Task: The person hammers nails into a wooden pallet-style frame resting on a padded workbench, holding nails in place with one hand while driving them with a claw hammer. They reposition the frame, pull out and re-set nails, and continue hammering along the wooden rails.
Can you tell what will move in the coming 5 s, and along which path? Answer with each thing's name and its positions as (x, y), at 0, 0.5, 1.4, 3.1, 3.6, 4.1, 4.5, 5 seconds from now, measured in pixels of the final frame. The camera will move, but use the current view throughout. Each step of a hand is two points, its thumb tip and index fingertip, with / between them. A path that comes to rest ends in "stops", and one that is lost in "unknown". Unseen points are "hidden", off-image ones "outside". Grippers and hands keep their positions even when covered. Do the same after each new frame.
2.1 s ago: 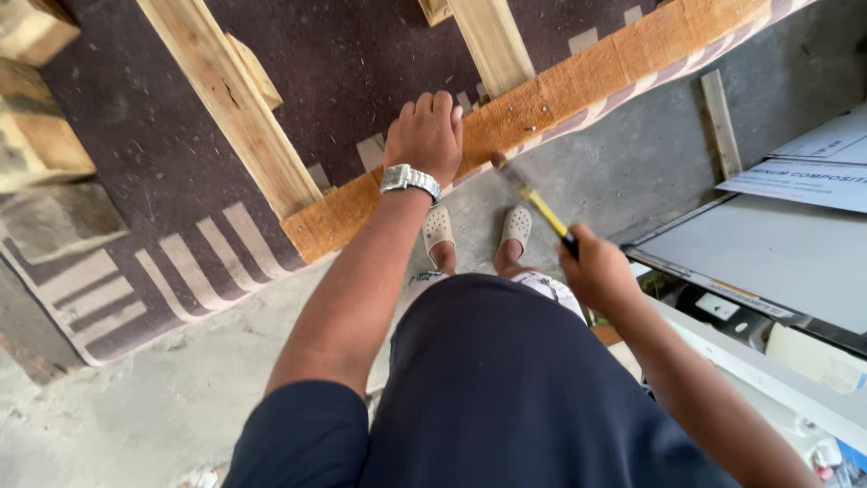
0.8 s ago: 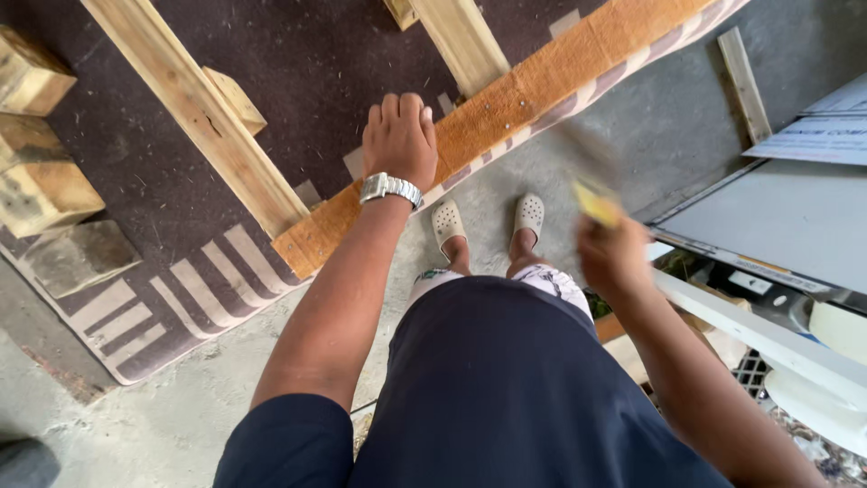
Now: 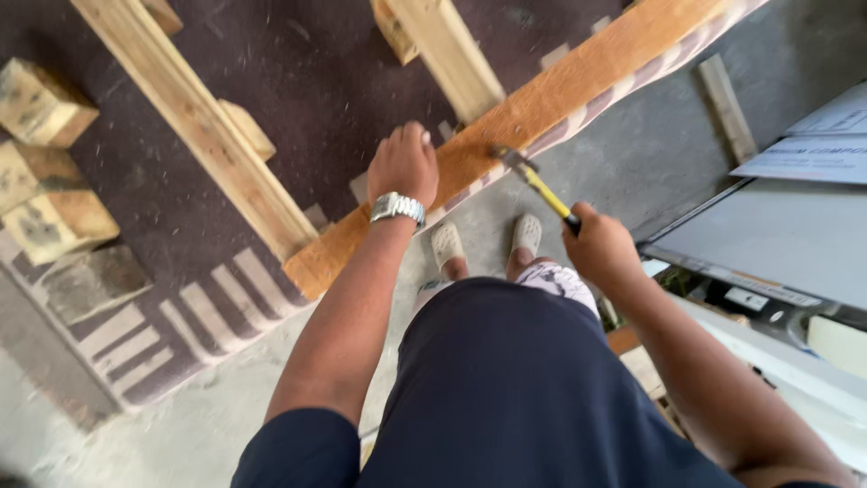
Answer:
claw hammer with yellow and black handle: (545, 192) (586, 138) hidden outside stops
wooden pallet frame: (433, 34) (433, 34) (433, 34) outside outside outside (386, 37) outside
left hand: (428, 139)/(421, 137) (419, 138)/(418, 127) (433, 188)/(440, 191) unknown
right hand: (565, 231)/(577, 232) (601, 180)/(609, 172) outside outside outside outside outside outside

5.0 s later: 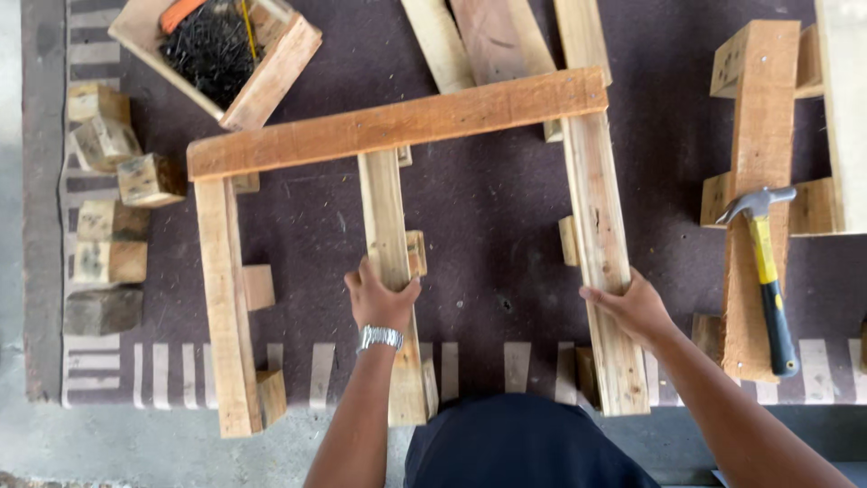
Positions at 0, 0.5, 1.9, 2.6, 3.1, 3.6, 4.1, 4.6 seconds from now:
pale wooden plank: (580, 27) outside (430, 393) (393, 431) (418, 416) (423, 420) (419, 426) (427, 426)
left hand: (415, 283)/(363, 260) (414, 281)/(362, 255) (326, 369)/(332, 384) (229, 444)/(210, 449) (210, 439)/(213, 432) (209, 428)/(208, 419) stops
right hand: (588, 285)/(617, 275) (581, 37)/(621, 21) (597, 368)/(583, 332) (561, 407)/(544, 350) (606, 437)/(665, 389) (595, 437)/(662, 391) (588, 425)/(657, 410) (590, 427)/(647, 417)

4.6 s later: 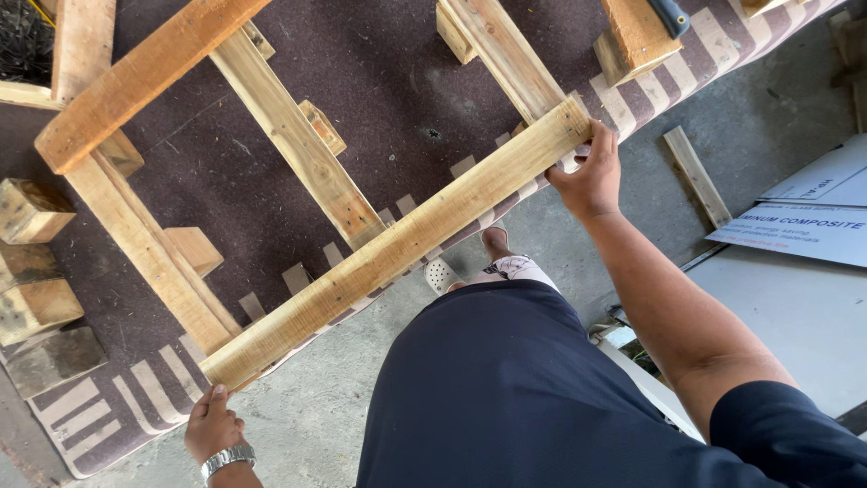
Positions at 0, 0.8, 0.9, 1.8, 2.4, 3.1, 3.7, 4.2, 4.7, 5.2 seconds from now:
claw hammer with yellow and black handle: (669, 15) (669, 15) (669, 15) hidden hidden hidden hidden hidden (702, 35) (657, 184)
pale wooden plank: (404, 240) (408, 243) (408, 241) (428, 221) (407, 238) (408, 242) (412, 236) stops
small bunch of dark nails: hidden hidden hidden hidden hidden hidden hidden (542, 174) (544, 142) hidden
left hand: (220, 387)/(220, 386) (224, 386)/(223, 385) (225, 387)/(221, 389) (555, 191)/(542, 149) (563, 165)/(552, 103) (566, 162)/(552, 101) (569, 136)/(543, 88) (528, 176)/(522, 147) (547, 142)/(550, 132) (581, 114)/(590, 106)
right hand: (548, 168)/(585, 121) (544, 168)/(584, 120) (545, 166)/(583, 119) (574, 167)/(598, 101) (569, 151)/(556, 87) (567, 154)/(555, 90) (599, 120)/(572, 62) unknown

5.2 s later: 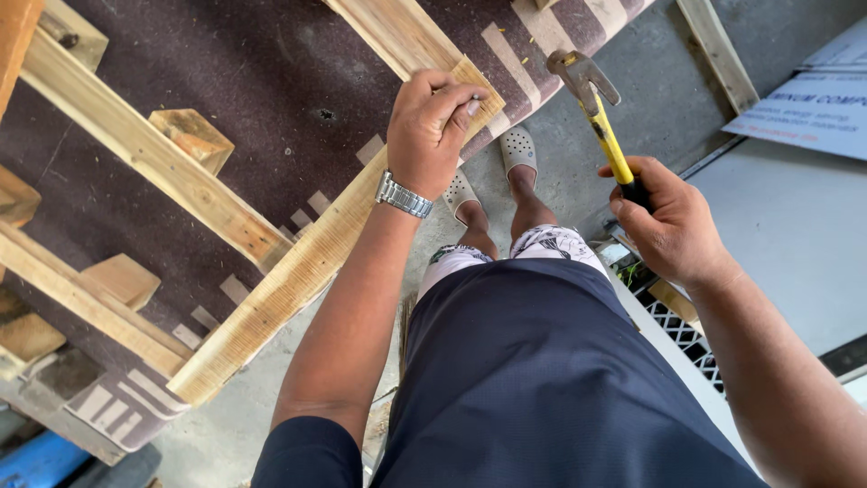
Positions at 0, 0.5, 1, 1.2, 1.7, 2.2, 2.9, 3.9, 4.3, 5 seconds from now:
claw hammer with yellow and black handle: (610, 142) (575, 175) (586, 199) (550, 169) (559, 178) (568, 169) (556, 145) (559, 106) (599, 150) (547, 170)
pale wooden plank: (339, 233) (339, 233) (339, 233) (339, 233) (339, 233) (336, 241) (322, 235) (318, 245) (327, 248) (320, 256)
left hand: (472, 101)/(479, 90) (476, 105)/(482, 95) (476, 105)/(484, 96) (478, 106)/(482, 97) (474, 117)/(470, 88) (466, 152)/(413, 125) (459, 158)/(411, 107) (454, 164)/(406, 110) (458, 155)/(408, 109) (457, 156)/(405, 113)
right hand: (617, 205)/(606, 174) (581, 236)/(583, 212) (581, 229)/(590, 207) (562, 221)/(574, 206) (567, 227)/(575, 212) (573, 223)/(578, 212) (571, 184)/(546, 189) (572, 141)/(556, 162) (598, 203)/(599, 181) (555, 212)/(566, 214)

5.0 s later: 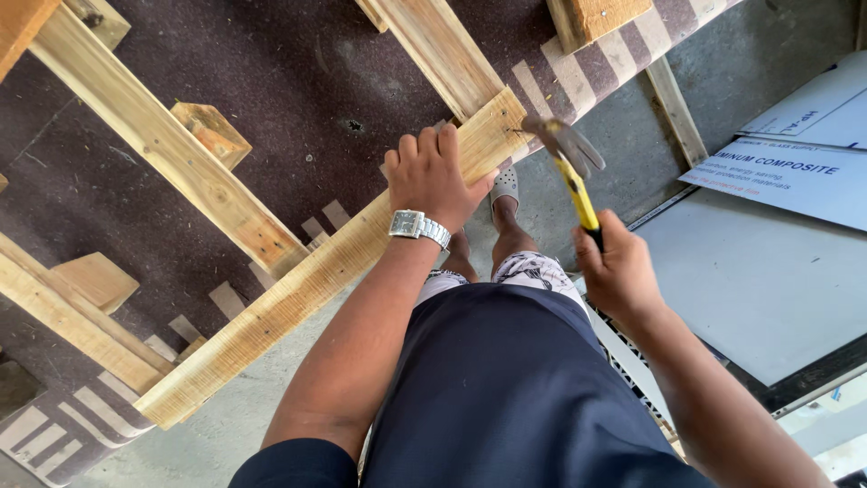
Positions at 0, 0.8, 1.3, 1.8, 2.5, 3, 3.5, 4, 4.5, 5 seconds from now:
claw hammer with yellow and black handle: (578, 194) (582, 203) (579, 175) (671, 200) (564, 188) (597, 158) (595, 124) (369, 223) (178, 377) (170, 372)
pale wooden plank: (336, 264) (335, 265) (331, 266) (332, 263) (333, 265) (330, 258) (342, 215) (342, 215) (307, 223) (322, 246)
left hand: (491, 175)/(447, 130) (490, 178)/(449, 134) (488, 179)/(448, 134) (488, 178)/(448, 134) (490, 178)/(449, 134) (492, 177)/(449, 134) (491, 183)/(436, 135) (275, 370)/(236, 404) (215, 377)/(177, 391) (205, 383)/(157, 395)
right hand: (586, 232)/(593, 235) (581, 232)/(593, 236) (582, 226)/(596, 235) (637, 249)/(630, 244) (569, 225)/(585, 227) (592, 184)/(612, 184) (604, 169)/(620, 157) (409, 255)/(412, 226) (223, 380)/(175, 362) (212, 380)/(169, 369)

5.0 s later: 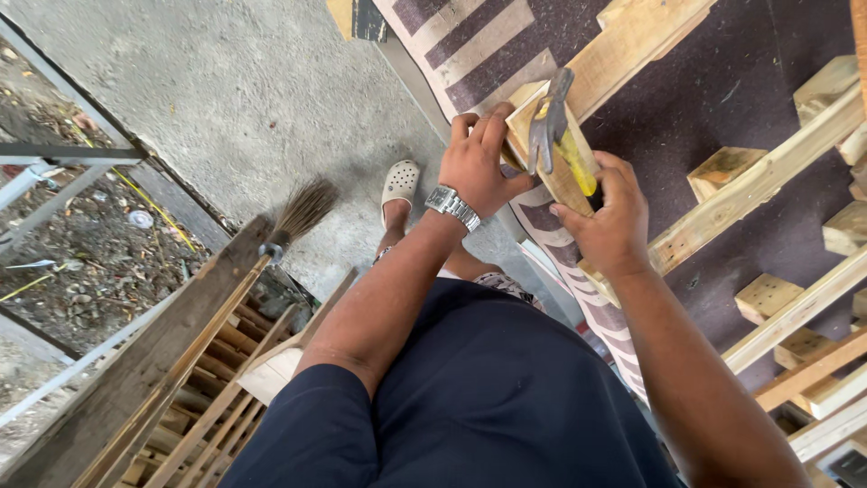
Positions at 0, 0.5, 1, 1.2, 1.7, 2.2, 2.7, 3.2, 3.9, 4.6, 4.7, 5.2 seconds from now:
claw hammer with yellow and black handle: (572, 160) (572, 160) (576, 155) (579, 157) (582, 153) (583, 145) (588, 135) (576, 140) (570, 126) (568, 123) (568, 125) (564, 119)
pale wooden plank: (610, 271) (618, 278) (623, 280) (630, 285) (631, 282) (626, 268) (620, 257) (606, 265) (606, 254) (601, 252) stops
small bunch of dark nails: hidden hidden hidden hidden hidden hidden hidden (421, 225) (467, 184) (511, 124) (511, 118) hidden
left hand: (528, 178)/(511, 105) (535, 165)/(515, 91) (529, 162)/(515, 85) (528, 161)/(518, 82) (530, 159)/(526, 74) (530, 159)/(525, 75) (524, 164)/(509, 77) (415, 218)/(413, 198) (473, 187)/(482, 165) (524, 114)/(521, 105) (523, 107)/(514, 98) (531, 96)/(524, 90)
right hand: (557, 209)/(589, 171) (557, 205)/(585, 170) (555, 202)/(583, 175) (554, 202)/(579, 171) (555, 199)/(579, 155) (567, 183)/(587, 163) (569, 184)/(593, 169) (566, 186)/(591, 173) (562, 174)/(588, 169) (560, 171)/(587, 167) (560, 172)/(587, 168) (576, 169)/(587, 161)

